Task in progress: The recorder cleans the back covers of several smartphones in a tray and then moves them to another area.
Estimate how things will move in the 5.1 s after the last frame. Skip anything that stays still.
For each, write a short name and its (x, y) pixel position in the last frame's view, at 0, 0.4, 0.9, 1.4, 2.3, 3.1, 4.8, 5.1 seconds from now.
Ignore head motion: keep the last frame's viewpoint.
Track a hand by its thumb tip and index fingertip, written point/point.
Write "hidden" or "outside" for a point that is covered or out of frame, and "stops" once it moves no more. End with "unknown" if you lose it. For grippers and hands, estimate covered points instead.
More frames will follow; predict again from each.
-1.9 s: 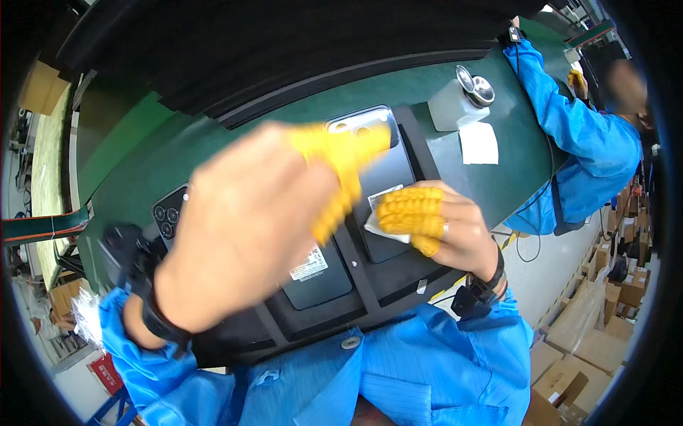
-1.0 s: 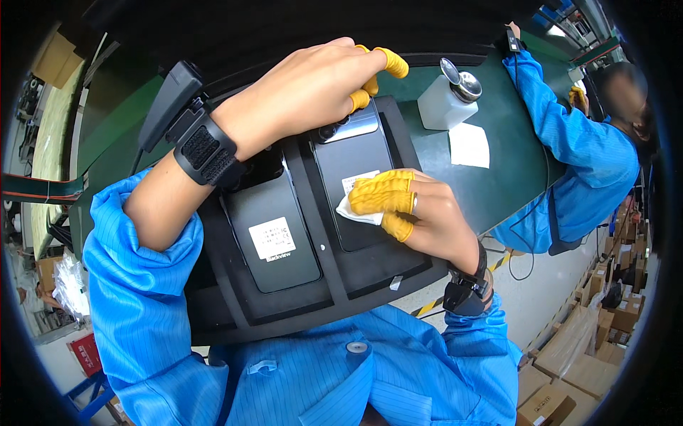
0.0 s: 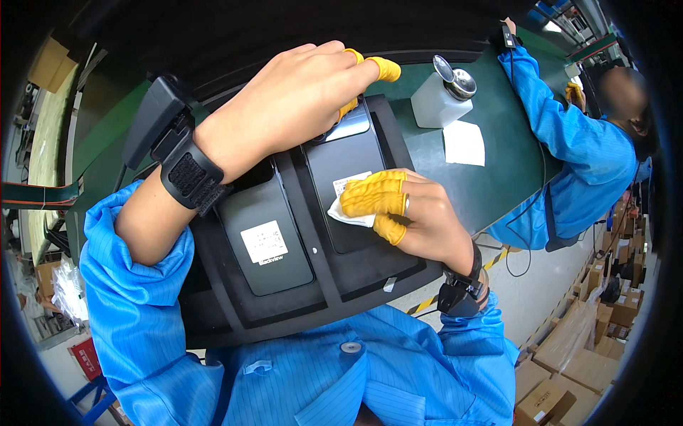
folded white cleaning wipe: (348, 213) (347, 213) (347, 214) (342, 218) (356, 222) (431, 163) (352, 107) (363, 108)
clear protective film: (343, 124) (351, 124) (351, 124) (294, 118) (75, 296) hidden hidden hidden
left hand: (348, 94)/(366, 74) (355, 97)/(367, 78) (350, 100)/(361, 80) (265, 96)/(284, 36) (87, 305)/(73, 296) (214, 301)/(206, 268) (343, 282)/(330, 270) (341, 283)/(326, 271)
right hand: (370, 218)/(358, 202) (368, 219)/(358, 203) (368, 221)/(358, 204) (365, 223)/(352, 211) (380, 228)/(362, 213) (441, 177)/(434, 151) (367, 108)/(357, 101) (378, 111)/(369, 102)

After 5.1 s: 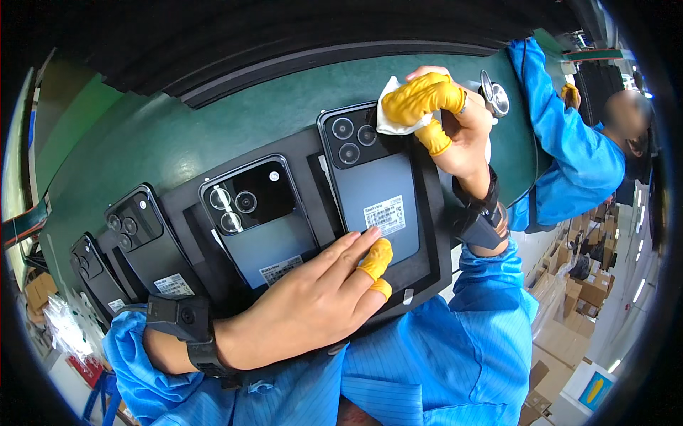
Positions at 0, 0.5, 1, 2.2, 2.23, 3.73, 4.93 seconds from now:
folded white cleaning wipe: (395, 113) (403, 117) (405, 150) (467, 116) (466, 115) (453, 109) (351, 192)
left hand: (366, 298)/(351, 289) (366, 294)/(353, 284) (360, 291)/(350, 283) (392, 264)/(388, 241) (391, 263)/(387, 242) (368, 288)/(364, 274) (365, 288)/(362, 274)
right hand: (410, 117)/(405, 109) (414, 123)/(415, 117) (420, 155)/(420, 148) (478, 129)/(469, 100) (476, 126)/(468, 100) (463, 126)/(462, 96) (381, 199)/(380, 187)

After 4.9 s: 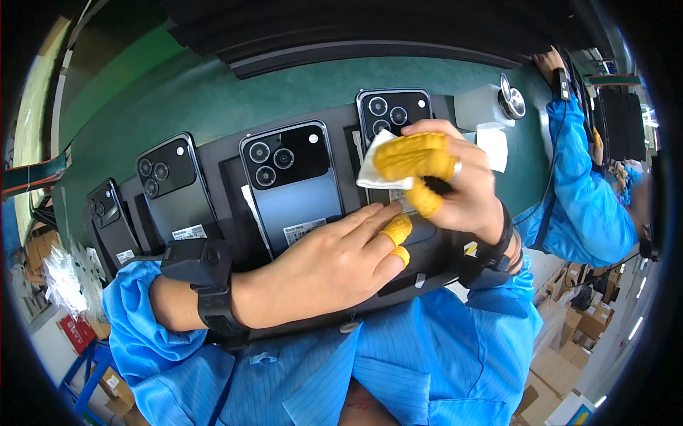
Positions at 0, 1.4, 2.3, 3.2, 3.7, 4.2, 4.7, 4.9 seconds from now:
folded white cleaning wipe: (379, 168) (380, 128) (528, 125) (394, 117) (390, 140) (473, 139) (385, 110) (356, 113)
right hand: (405, 179)/(405, 166) (410, 143)/(405, 126) (546, 145)/(539, 105) (420, 122)/(417, 110) (405, 140)/(399, 129) (486, 147)/(485, 122) (416, 118)/(411, 100) (384, 140)/(390, 135)

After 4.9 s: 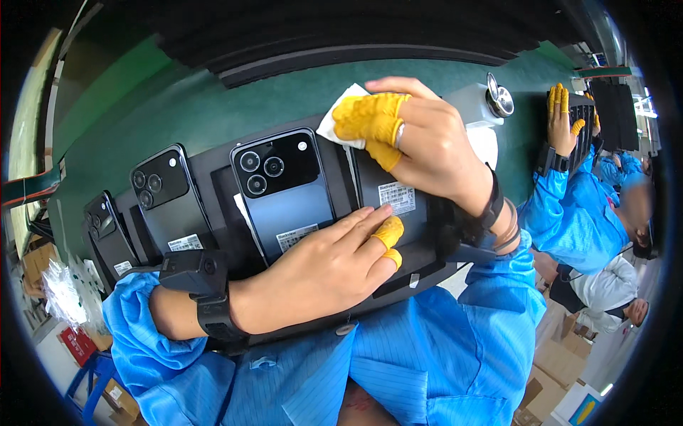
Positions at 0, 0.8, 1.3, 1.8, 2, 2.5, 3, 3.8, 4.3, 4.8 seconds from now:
folded white cleaning wipe: (341, 119) (433, 143) (417, 125) (418, 143) (428, 144) (413, 133) (449, 143) (458, 126) (352, 115) (411, 108)
left hand: (374, 268)/(372, 255) (374, 264)/(367, 255) (362, 267)/(356, 258) (370, 268)/(364, 259) (369, 266)/(362, 258) (375, 268)/(364, 260) (377, 268)/(367, 260) (365, 271)/(357, 263) (360, 274)/(354, 263) (373, 269)/(365, 260)
right hand: (370, 145)/(375, 140) (446, 148)/(445, 138) (437, 137)/(435, 124) (430, 156)/(432, 139) (440, 155)/(443, 138) (430, 148)/(430, 127) (454, 148)/(458, 134) (466, 132)/(468, 114) (374, 120)/(370, 111) (427, 116)/(423, 110)

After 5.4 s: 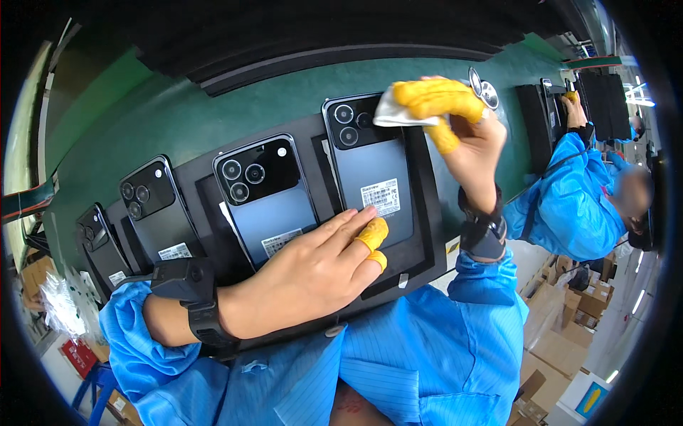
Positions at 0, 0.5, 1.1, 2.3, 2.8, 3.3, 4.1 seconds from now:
folded white cleaning wipe: (397, 111) (363, 118) (430, 102) (379, 123) (420, 157) (405, 124) (505, 81)
left hand: (361, 273)/(362, 254) (360, 273)/(354, 261) (361, 269)/(352, 261) (356, 269)/(348, 261) (358, 267)/(351, 259) (359, 269)/(352, 261) (355, 312)/(346, 305)
right hand: (415, 120)/(414, 109) (383, 131)/(379, 125) (436, 112)/(437, 97) (392, 131)/(388, 120) (429, 154)/(428, 146) (413, 131)/(409, 122) (510, 97)/(519, 82)

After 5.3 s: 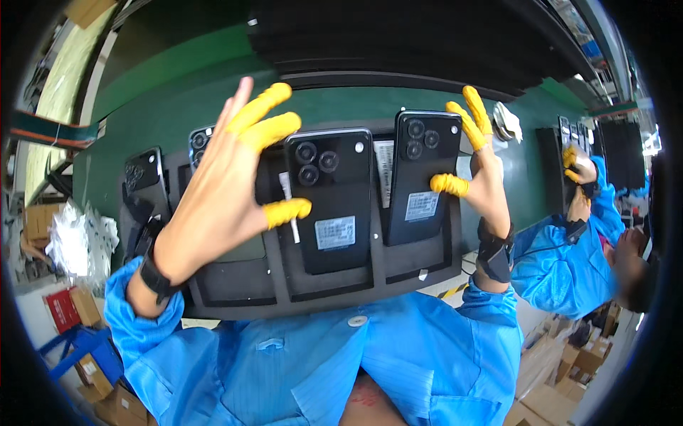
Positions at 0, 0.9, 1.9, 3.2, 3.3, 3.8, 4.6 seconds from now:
dark blue smartphone: (423, 177) (431, 189) (390, 181) (429, 148) (432, 145) (466, 153) (410, 174)
dark blue smartphone: (332, 200) (333, 212) (319, 199) (312, 144) (312, 143) (263, 185) (314, 174)
left hand: (291, 203)/(295, 119) (312, 239)/(270, 115) (318, 220)/(292, 114) (209, 129)/(249, 116) (208, 130)/(248, 117) (219, 139)/(237, 131) (271, 143)/(270, 104)
right hand: (425, 190)/(448, 108) (434, 208)/(482, 130) (386, 196)/(405, 97) unknown

